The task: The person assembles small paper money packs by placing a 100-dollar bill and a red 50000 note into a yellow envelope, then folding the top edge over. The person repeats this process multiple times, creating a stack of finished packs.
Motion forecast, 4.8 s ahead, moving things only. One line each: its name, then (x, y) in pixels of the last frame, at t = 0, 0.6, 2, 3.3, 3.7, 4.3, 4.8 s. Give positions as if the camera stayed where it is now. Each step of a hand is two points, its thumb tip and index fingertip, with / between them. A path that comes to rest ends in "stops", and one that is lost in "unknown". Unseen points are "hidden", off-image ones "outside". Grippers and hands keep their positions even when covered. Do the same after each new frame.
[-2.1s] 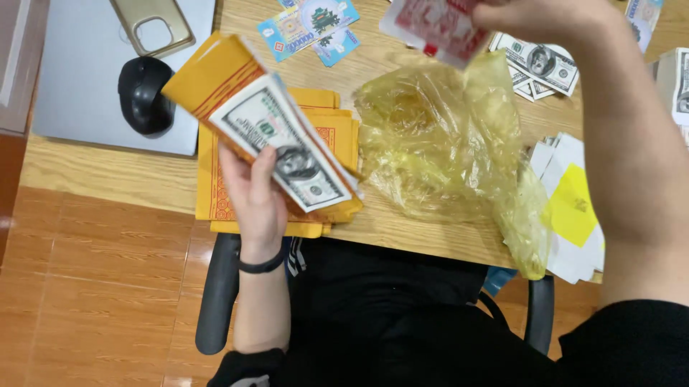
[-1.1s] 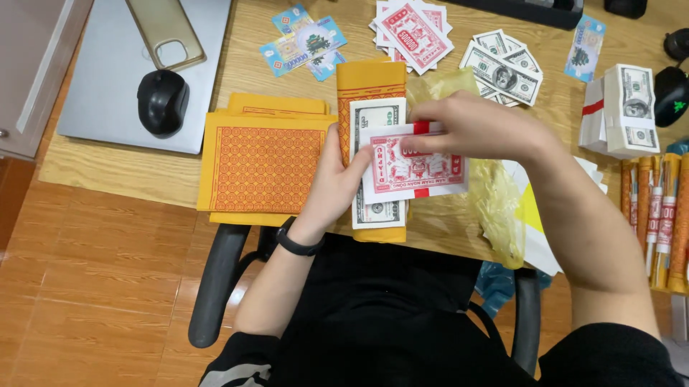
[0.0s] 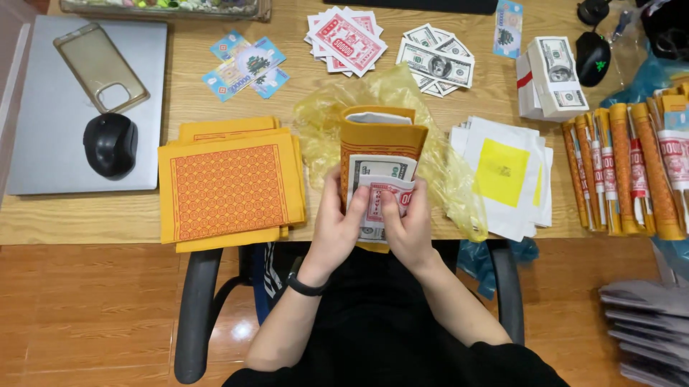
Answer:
folded yellow paper pack with dollar bill: (381, 177) (347, 198) (328, 195) (337, 199) (375, 213) stops
red and white paper note: (385, 200) (359, 217) (342, 214) (350, 215) (378, 233) (387, 228) (385, 227)
yellow plastic bag: (377, 102) (377, 102) (397, 128) (410, 140) stops
left hand: (366, 192)/(351, 162) (334, 208)/(337, 184) (313, 202)/(317, 174) (327, 201)/(335, 179) (367, 219)/(370, 205) (379, 216)/(381, 208) (378, 212)/(381, 203)
right hand: (384, 193)/(394, 184) (583, 159)/(571, 156) (365, 123)/(371, 116) (393, 145)/(393, 142) (390, 201)/(387, 191) (384, 198)/(378, 200) (381, 198)/(376, 196)

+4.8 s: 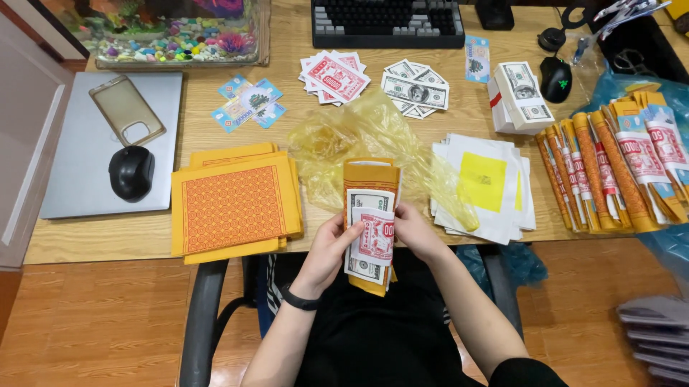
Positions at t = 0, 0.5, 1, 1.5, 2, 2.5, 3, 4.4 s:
folded yellow paper pack with dollar bill: (370, 226) (369, 223) (379, 240) (364, 178) (363, 150) (369, 157) (430, 139) (449, 161)
red and white paper note: (376, 236) (373, 234) (381, 255) (367, 198) (373, 174) (381, 142) (411, 169) (463, 180)
left hand: (367, 220)/(370, 213) (365, 219)/(367, 211) (371, 234)/(371, 225) (356, 188)/(350, 185) (384, 176)/(372, 166) (345, 204)/(363, 157) (361, 173)/(359, 137) (399, 166)/(398, 153)
right hand: (372, 212)/(367, 210) (371, 218)/(372, 213) (404, 219)/(398, 224) (376, 188)/(383, 159) (380, 169)/(386, 153) (379, 168)/(379, 161) (437, 150)/(445, 136) (430, 223)/(434, 194)

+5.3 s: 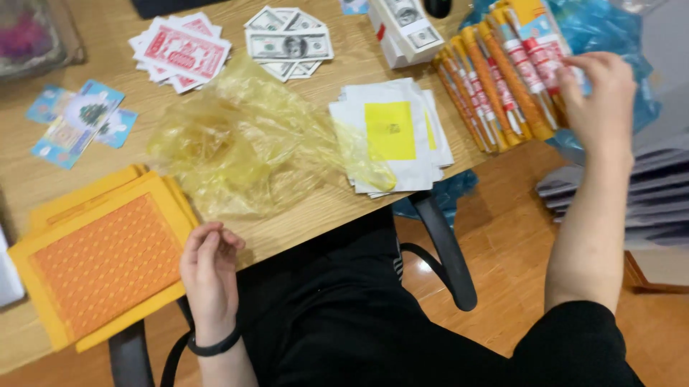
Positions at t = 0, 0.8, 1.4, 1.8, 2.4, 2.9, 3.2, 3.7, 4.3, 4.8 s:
folded yellow paper pack with dollar bill: (541, 38) hidden hidden hidden (530, 75) stops
red and white paper note: (551, 56) hidden hidden hidden (538, 86) stops
yellow paper with red pattern: (108, 261) (108, 261) (108, 261) (108, 261) (107, 262) (102, 256) (156, 240) (289, 218) (288, 238) (288, 246)
left hand: (216, 237)/(221, 230) (225, 226)/(214, 202) (132, 254)/(133, 243) (127, 273)/(125, 260) (140, 307)/(127, 288) (98, 292)/(100, 263) (113, 306)/(110, 270) (268, 251)/(265, 230) (262, 255)/(250, 226) (257, 250)/(250, 228)
right hand: (557, 73)/(561, 63) (318, 183)/(303, 144) (368, 168)/(356, 164) (336, 206)/(322, 211) (338, 206)/(324, 211) (339, 211)/(324, 216) (325, 230)/(309, 223) (337, 227)/(331, 208) (333, 246)/(324, 237) (345, 233)/(329, 221)

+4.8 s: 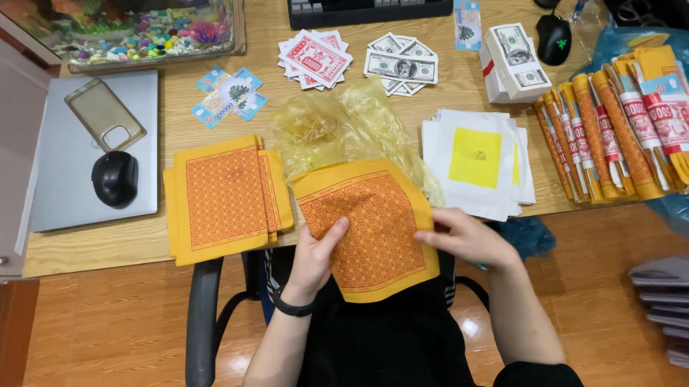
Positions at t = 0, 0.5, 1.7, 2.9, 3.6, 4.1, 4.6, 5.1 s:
yellow paper with red pattern: (366, 228) (335, 220) (334, 222) (330, 224) (404, 240) (413, 250) (391, 254) (377, 205)
white paper with yellow square: (475, 158) (478, 161) (480, 156) (372, 210) (412, 258) (393, 280) (414, 269) (400, 230)
left hand: (343, 218)/(341, 200) (325, 205)/(316, 195) (324, 214)/(316, 193) (339, 197)/(343, 190) (359, 258)/(368, 238) (353, 250)/(372, 249) (403, 243)/(410, 229) (377, 201)/(369, 188)
right hand: (421, 230)/(408, 216) (511, 158)/(515, 155) (494, 154)/(502, 149) (391, 195)/(399, 155) (456, 240)/(424, 231) (462, 235)/(441, 228) (417, 210)/(393, 207) (402, 180)/(411, 148)

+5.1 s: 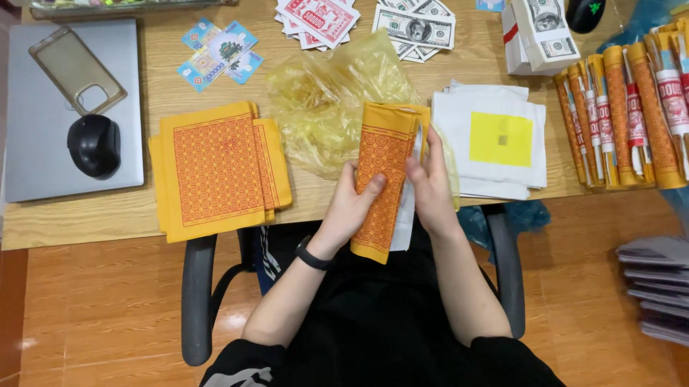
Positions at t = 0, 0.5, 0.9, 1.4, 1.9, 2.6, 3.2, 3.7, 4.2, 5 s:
yellow paper with red pattern: (384, 183) (375, 182) (346, 180) (345, 169) (335, 148) (301, 148) (214, 157) (201, 155) (200, 154) (182, 123)
white paper with yellow square: (406, 210) (402, 226) (379, 207) (371, 186) (365, 170) (339, 188) (255, 165) (240, 158) (247, 162) (226, 129)
100-dollar bill: (413, 28) (413, 28) (413, 28) (398, 19) (363, 63) (297, 145) (208, 163) (196, 163) (194, 161) (178, 132)
blue paper notes: (216, 55) (216, 55) (216, 55) (216, 55) (216, 55) (216, 55) (208, 60) (202, 55) (195, 50) (178, 88)
left hand: (383, 178)/(374, 162) (368, 173)/(378, 173) (337, 171)/(350, 173) (334, 159)/(347, 165) (325, 142)/(335, 138) (286, 146)/(293, 129) (204, 168)/(209, 152) (191, 168)/(194, 151) (192, 168)/(187, 149) (183, 141)/(176, 123)
right hand: (413, 157)/(423, 120) (382, 148)/(399, 115) (414, 20)/(407, 23) (416, 40)/(403, 12) unknown

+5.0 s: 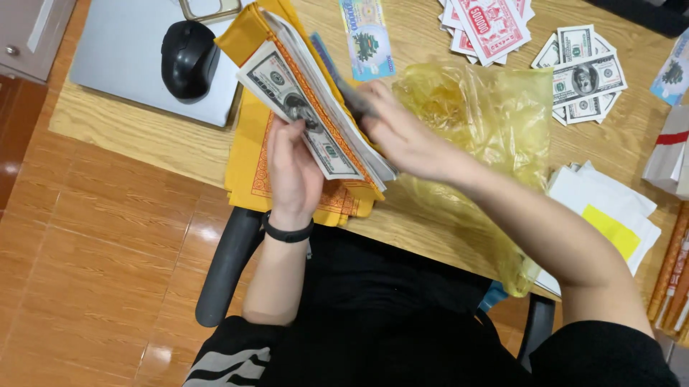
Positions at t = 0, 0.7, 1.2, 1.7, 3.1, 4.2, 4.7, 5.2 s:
yellow plastic bag: (474, 129) (474, 129) (474, 129) (474, 129) (474, 129) (474, 129) (503, 147) (530, 158)
yellow paper with red pattern: (307, 102) (346, 134) (362, 147) (409, 151) (509, 229) (386, 184) (425, 221) (453, 178)
white paper with yellow square: (350, 129) (381, 167) (392, 174) (449, 196) hidden hidden hidden hidden
100-dollar bill: (299, 112) (336, 139) (352, 152) (404, 151) (507, 232) (374, 186) (417, 217) (443, 178)
red and white paper note: (491, 24) (478, 27) (461, 16) (530, 41) (478, 221) (370, 167) (408, 205) (433, 164)
left hand: (301, 124)/(298, 97) (337, 149)/(339, 126) (351, 156)/(352, 130) (394, 153)/(395, 131) (501, 235)/(506, 207) (368, 176)/(376, 160) (412, 207)/(417, 186) (442, 168)/(439, 150)
right hand: (366, 117)/(343, 99) (498, 2)/outside (466, 28)/(481, 17) (554, 43)/(559, 44) (552, 275)/(567, 222) (490, 241)/(477, 220) (477, 128)/(474, 98) (466, 141)/(468, 146)

